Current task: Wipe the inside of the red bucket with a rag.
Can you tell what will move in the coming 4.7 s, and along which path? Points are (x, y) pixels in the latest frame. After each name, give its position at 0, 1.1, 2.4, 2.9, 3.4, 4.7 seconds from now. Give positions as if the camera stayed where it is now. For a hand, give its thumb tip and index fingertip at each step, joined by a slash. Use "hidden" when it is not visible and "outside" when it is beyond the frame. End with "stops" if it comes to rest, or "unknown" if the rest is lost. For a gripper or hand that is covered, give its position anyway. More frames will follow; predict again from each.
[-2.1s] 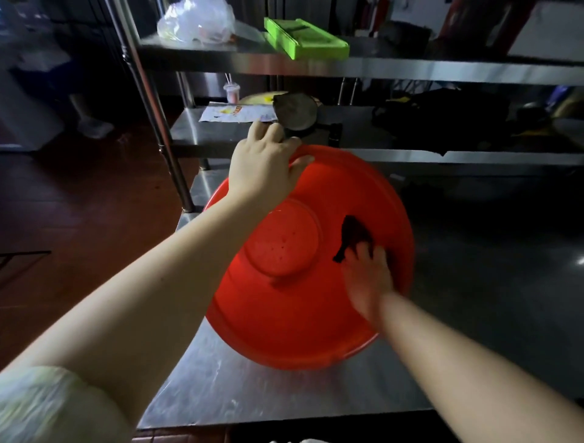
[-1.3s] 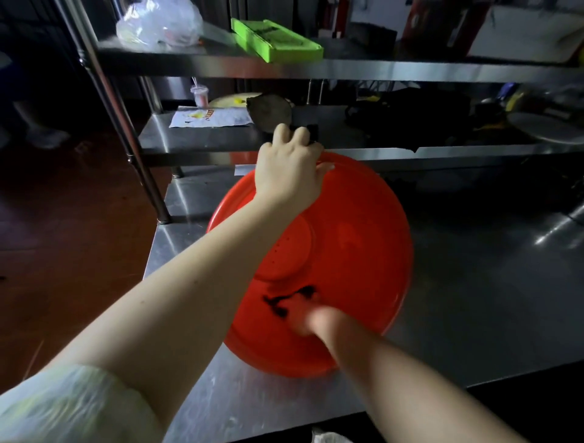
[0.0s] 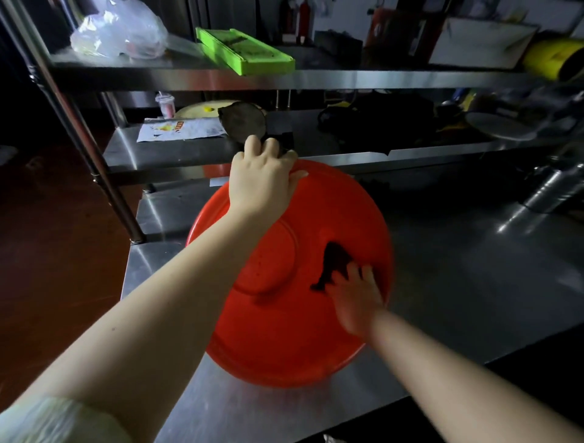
large red plastic bucket: (289, 272) (308, 250) (285, 277) (269, 277) (263, 273) (261, 275)
dark rag: (335, 264) (300, 306) (313, 269) (303, 263) (215, 331) (311, 308)
left hand: (299, 169)/(283, 160) (221, 219)/(216, 230) (268, 171)/(255, 157) (277, 177)/(261, 161) (267, 173)/(253, 158) (224, 172)/(206, 160)
right hand: (337, 299)/(327, 283) (317, 303)/(299, 292) (303, 297)/(296, 296) (289, 281)/(291, 269) (216, 336)/(197, 317) (324, 293)/(302, 310)

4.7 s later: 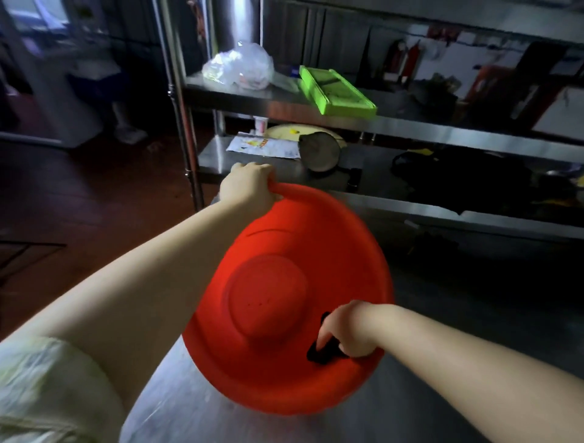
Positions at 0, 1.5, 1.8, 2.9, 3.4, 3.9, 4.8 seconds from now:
large red plastic bucket: (287, 297) (242, 298) (247, 299) (252, 300) (253, 306) (249, 299) (251, 299)
dark rag: (325, 345) (252, 376) (254, 307) (251, 314) (231, 376) (236, 350) (224, 337)
left hand: (283, 196)/(271, 181) (222, 221)/(237, 192) (225, 222)/(241, 194) (233, 226)/(241, 196) stops
right hand: (342, 337)/(316, 345) (279, 392)/(250, 388) (234, 325)/(245, 303) (225, 311)/(255, 302) (250, 380)/(221, 369) (228, 389)/(202, 347) (238, 360)/(224, 346)

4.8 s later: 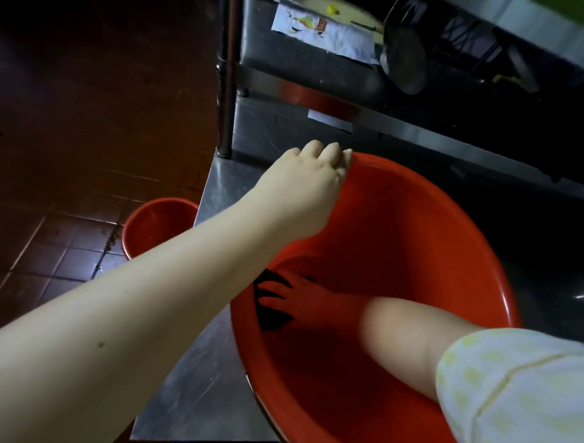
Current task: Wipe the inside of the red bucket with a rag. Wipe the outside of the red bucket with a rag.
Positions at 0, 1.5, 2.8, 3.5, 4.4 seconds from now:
large red plastic bucket: (374, 306) (348, 281) (373, 282) (365, 284) (317, 270)
dark rag: (272, 300) (364, 177) (465, 256) (461, 256) (421, 217)
left hand: (335, 184)/(352, 137) (345, 159)/(343, 145) (385, 169)/(395, 140) (390, 165)/(407, 141) (418, 189)/(432, 181)
right hand: (293, 329)/(271, 309) (365, 183)/(371, 122) (469, 248)/(506, 215) (465, 246)/(507, 212) (419, 236)/(452, 185)

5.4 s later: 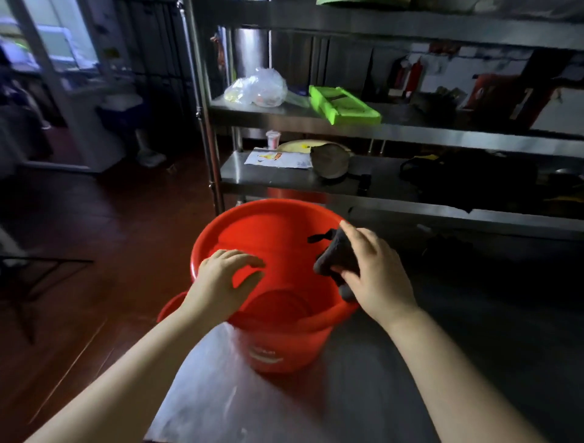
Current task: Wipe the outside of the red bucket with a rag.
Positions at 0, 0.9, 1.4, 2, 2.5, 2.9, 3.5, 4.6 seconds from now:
large red plastic bucket: (276, 285) (286, 278) (268, 254) (266, 254) (270, 251) (270, 253) (270, 267) (285, 278)
dark rag: (337, 258) (336, 271) (284, 215) (293, 221) (287, 213) (286, 217) (296, 254) (298, 234)
left hand: (262, 273)/(264, 266) (287, 203)/(280, 199) (265, 172)/(264, 180) (261, 164)/(264, 173) (295, 167)/(292, 175) (288, 168)/(284, 174) (285, 192)/(274, 190) (288, 186)/(277, 197)
right hand: (337, 270)/(343, 222) (333, 277)/(351, 234) (276, 200)/(314, 190) (285, 208)/(323, 200) (273, 218)/(291, 195) (268, 230)/(272, 201) (278, 258)/(289, 230) (270, 245)/(277, 217)

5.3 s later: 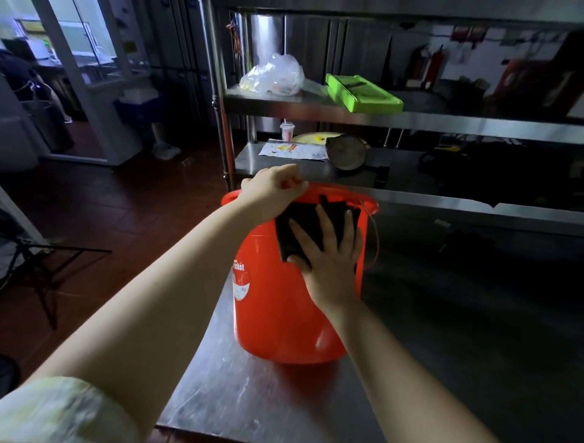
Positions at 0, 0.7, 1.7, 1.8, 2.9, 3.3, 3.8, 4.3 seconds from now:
large red plastic bucket: (297, 272) (285, 272) (325, 274) (329, 270) (335, 271) (336, 273) (320, 273) (334, 287)
dark rag: (316, 231) (305, 242) (322, 291) (326, 312) (360, 302) (362, 345) (357, 287) (388, 237)
left hand: (305, 179)/(297, 184) (284, 174)/(273, 185) (353, 197)/(331, 184) (358, 189)/(333, 185) (369, 201)/(352, 190) (361, 184)/(342, 190) (331, 174)/(320, 181) (348, 185)/(328, 206)
right hand: (287, 251)/(295, 219) (278, 263)/(284, 231) (301, 325)/(298, 287) (307, 348)/(303, 307) (343, 326)/(341, 295) (352, 368)/(344, 340) (345, 309)/(342, 278) (376, 249)/(378, 224)

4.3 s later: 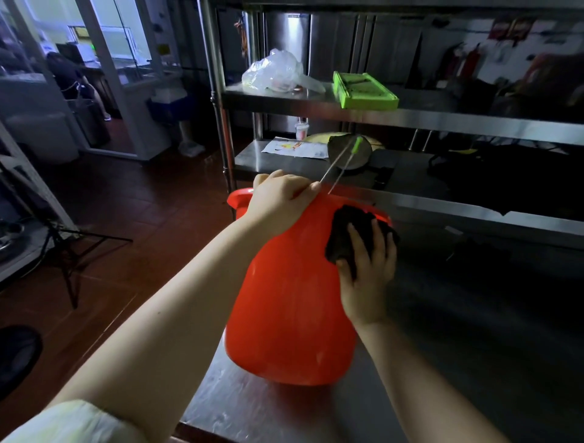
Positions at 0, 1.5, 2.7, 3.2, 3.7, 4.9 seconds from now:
large red plastic bucket: (297, 285) (265, 270) (284, 271) (271, 268) (269, 265) (289, 264)
dark rag: (359, 237) (309, 254) (312, 254) (307, 332) (287, 283) (301, 264)
left hand: (317, 181)/(298, 202) (245, 184)/(233, 172) (288, 173)/(278, 180) (271, 172)/(275, 175) (278, 172)/(275, 174) (291, 167)/(290, 174)
right hand: (344, 248)/(351, 223) (301, 269)/(300, 243) (299, 271)/(295, 242) (308, 348)/(292, 331) (277, 308)/(269, 285) (291, 288)/(285, 264)

